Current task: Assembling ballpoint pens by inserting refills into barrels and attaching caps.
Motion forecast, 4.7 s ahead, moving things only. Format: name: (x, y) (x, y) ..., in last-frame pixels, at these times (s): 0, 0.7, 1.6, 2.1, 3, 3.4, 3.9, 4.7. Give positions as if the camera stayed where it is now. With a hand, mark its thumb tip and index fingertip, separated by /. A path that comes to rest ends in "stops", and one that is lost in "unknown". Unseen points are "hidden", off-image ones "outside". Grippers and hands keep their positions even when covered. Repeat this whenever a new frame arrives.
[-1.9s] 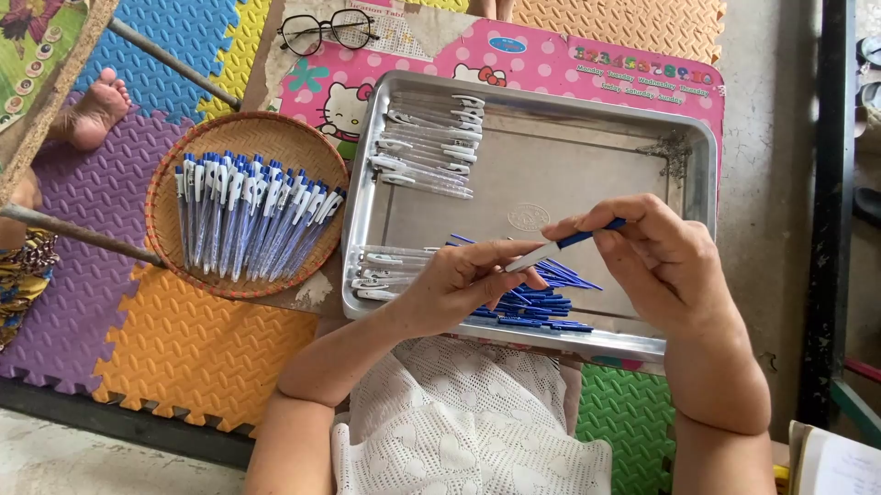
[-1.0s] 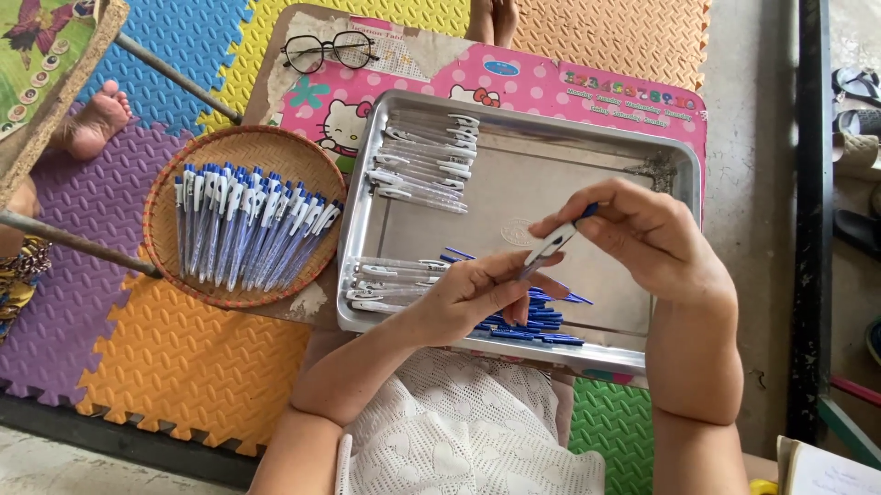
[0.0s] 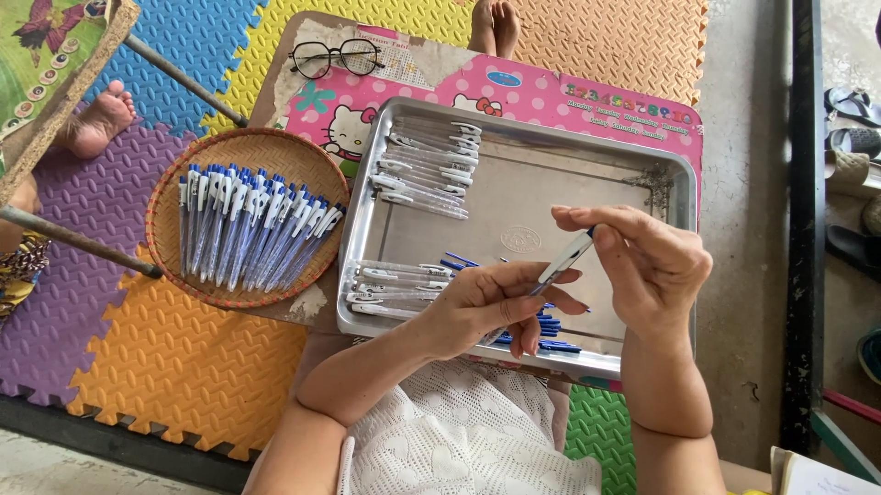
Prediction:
clear pen barrel with white clip: (557, 267) (528, 295) (549, 328) (527, 329) hidden hidden hidden hidden
blue push-button cap: (592, 232) (559, 277) (578, 316) (556, 315) hidden hidden hidden hidden
left hand: (534, 301)/(569, 272) (505, 318)/(522, 304) (515, 353)/(533, 337) (504, 353)/(521, 344) (321, 225)/(293, 191) (487, 307)/(497, 284) (494, 323)/(496, 299) (599, 200)/(605, 198)
right hand: (593, 230)/(576, 220) (521, 311)/(515, 291) (525, 335)/(540, 318) (540, 314)/(520, 323) (595, 303)/(604, 273) (516, 297)/(511, 283) (536, 326)/(528, 313) (648, 323)/(645, 312)

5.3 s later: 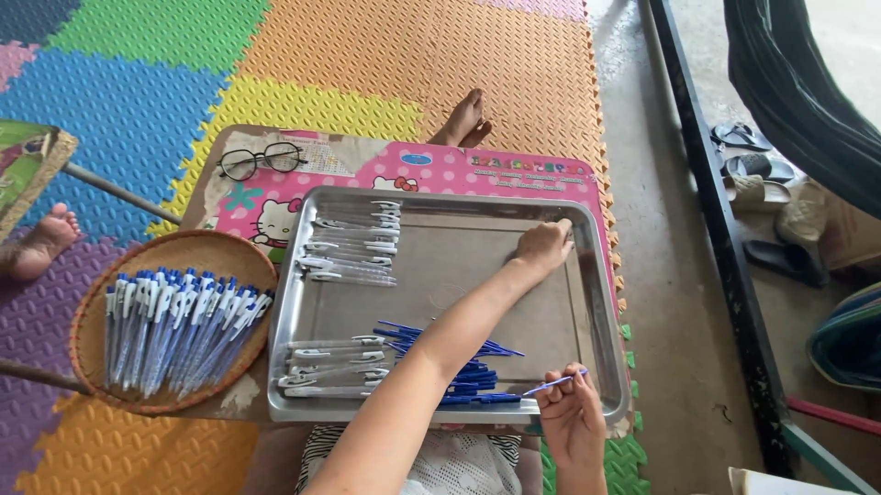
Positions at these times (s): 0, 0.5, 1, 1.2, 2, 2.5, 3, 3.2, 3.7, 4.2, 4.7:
blue ink refill: (555, 382) (549, 382) (549, 382) (544, 383) (543, 379) (604, 353) (569, 354) (528, 363) (510, 399) (551, 386) (559, 388)
small metal spring: hidden hidden hidden hidden hidden (504, 330) (490, 342) (488, 368) hidden hidden hidden
left hand: (568, 241)/(561, 233) (555, 235)/(563, 235) (564, 231)/(562, 231) (562, 226)/(563, 225) (563, 253)/(570, 242) (499, 339)/(504, 322) (483, 349)/(485, 339) (481, 372)/(481, 373) (465, 362)/(465, 359) (488, 332)/(482, 324) (487, 338)/(500, 324)
right hand: (578, 381)/(571, 369) (573, 378)/(563, 369) (574, 378)/(562, 369) (570, 379)/(559, 368) (570, 378)/(560, 366) (642, 366)/(641, 360) (585, 358)/(580, 353) (546, 367)/(538, 356) (519, 395)/(512, 379) (565, 385)/(559, 369) (572, 388)/(568, 374)

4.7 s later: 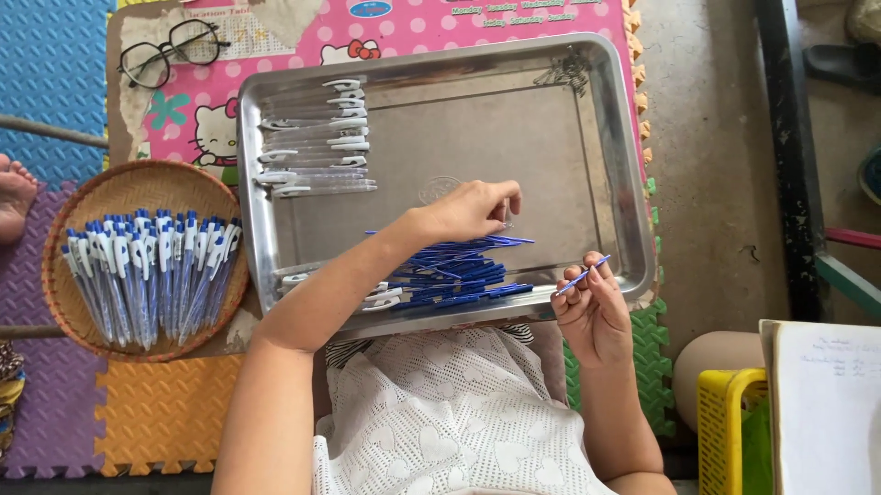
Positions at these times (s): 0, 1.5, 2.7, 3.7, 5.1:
blue ink refill: (582, 275) (573, 273) (501, 284) hidden hidden
clear pen barrel with white clip: (324, 188) (322, 194) (313, 280) (325, 329) (323, 329)
metal tray: (443, 190) (443, 190) (443, 190) (447, 194) (427, 198)
left hand: (497, 228)/(511, 211) (321, 183)/(326, 181) (384, 267)/(383, 243) (367, 338)/(387, 322) (357, 326)/(371, 310)
right hand: (597, 273)/(592, 259) (589, 271)/(584, 255) (491, 285)/(504, 281) (606, 227)/(623, 198) (493, 252)/(477, 242)

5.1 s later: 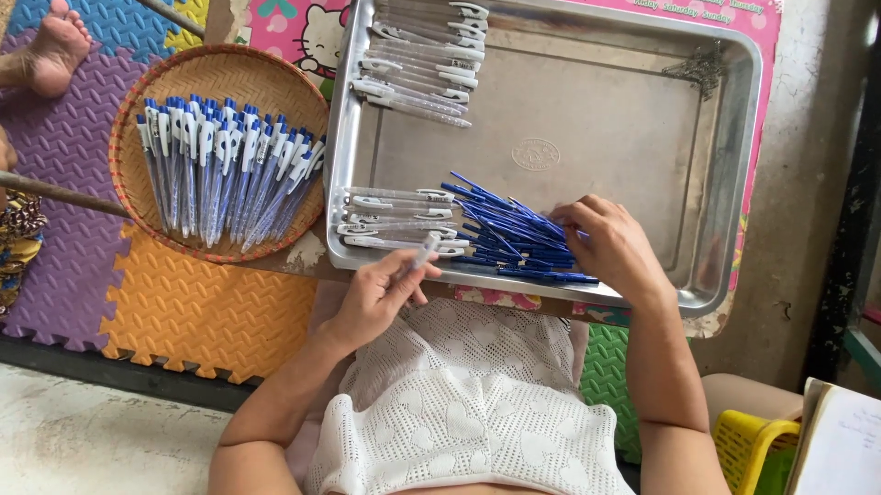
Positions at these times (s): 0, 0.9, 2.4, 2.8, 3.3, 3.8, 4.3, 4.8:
clear pen barrel with white clip: (417, 260) (437, 192) (544, 278) (549, 282) (556, 265) (552, 263) (558, 240) (557, 248)
blue push-button cap: hidden (499, 189) (614, 235) (615, 239) (594, 227) (582, 228) (583, 211) (593, 226)
left hand: (422, 268)/(436, 256) (459, 213)/(466, 199) (531, 306)/(570, 302) (535, 314)/(575, 311) (539, 300)/(583, 304) (542, 300)/(584, 299) (536, 279)/(562, 270) (547, 276)/(566, 279)
right hand: (567, 231)/(554, 217) (506, 222)/(504, 203) (660, 225)/(654, 205) (640, 229)/(642, 210) (595, 236)/(593, 223) (599, 246)/(573, 216) (528, 272)/(526, 198) (610, 221)/(539, 227)

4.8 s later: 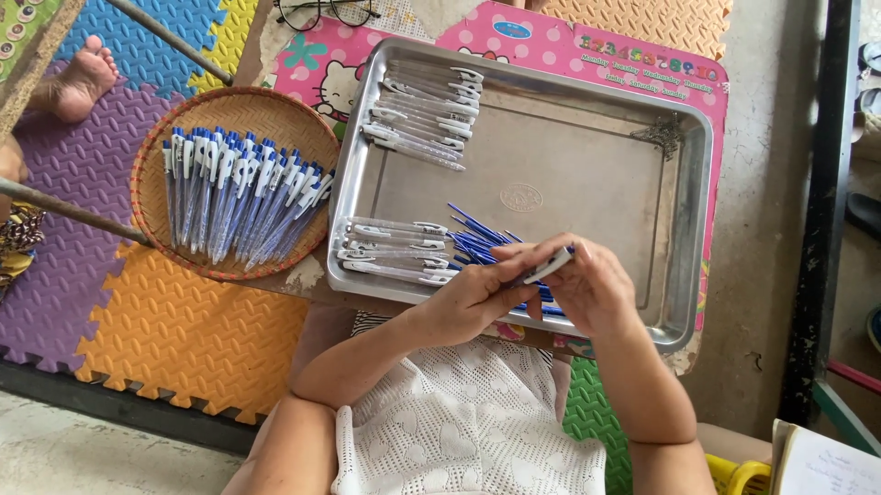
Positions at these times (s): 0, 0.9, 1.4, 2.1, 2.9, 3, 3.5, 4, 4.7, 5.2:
blue ink refill: hidden hidden hidden hidden (500, 173) (501, 172) (520, 155) (656, 278) (696, 315) (711, 298)
small metal spring: hidden hidden hidden hidden hidden hidden hidden hidden (637, 137) (650, 261)
left hand: (532, 292)/(548, 297) (253, 185)/(243, 163) (315, 174)/(307, 151) (451, 195)/(448, 206) (469, 178)/(482, 164) (473, 168)/(486, 160) (490, 175)/(512, 162) (585, 211)/(590, 210) (628, 144)/(632, 132) (643, 266)/(654, 256)
right hand: (584, 246)/(524, 252) (620, 285)/(647, 264) (623, 290)/(650, 266) (634, 293)/(632, 272) (612, 283)/(609, 270) (596, 272)/(597, 257) (547, 252)/(533, 239) (708, 290)/(684, 274) (740, 328)/(723, 314) (781, 327)/(762, 312)

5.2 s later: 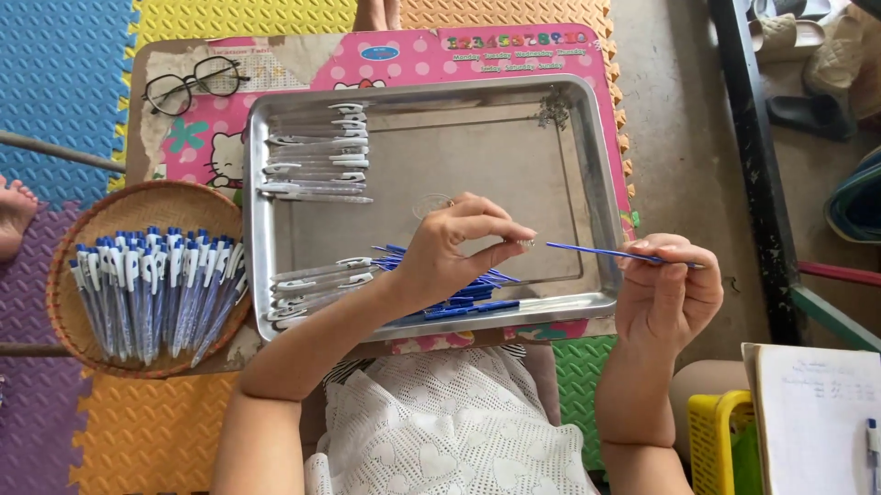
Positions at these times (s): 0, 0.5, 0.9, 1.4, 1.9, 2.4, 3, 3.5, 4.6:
blue ink refill: (617, 254) (531, 272) (586, 274) (572, 295) (524, 281) (544, 268) (527, 273) (514, 266) hidden
clear pen barrel with white clip: hidden hidden (303, 202) (303, 202) (303, 202) (318, 194) (343, 246) (362, 271) (335, 292)
small metal spring: (529, 243) (516, 317) (492, 302) (487, 295) (492, 285) (513, 275) (468, 264) hidden hidden
left hand: (524, 249)/(529, 237) (505, 328)/(515, 317) (482, 313)/(490, 300) (476, 305)/(482, 292) (478, 293)/(483, 287) (343, 182)/(339, 189) (354, 246)/(338, 226) (384, 267)/(364, 254) (369, 306)/(374, 278)
right hand: (682, 265)/(666, 254) (543, 266)/(524, 258) (572, 276)/(564, 262) (584, 298)/(557, 290) (531, 282)/(503, 276) (566, 269)/(546, 255) (532, 276)/(516, 267) (523, 267)/(504, 264) (473, 255)/(456, 239)

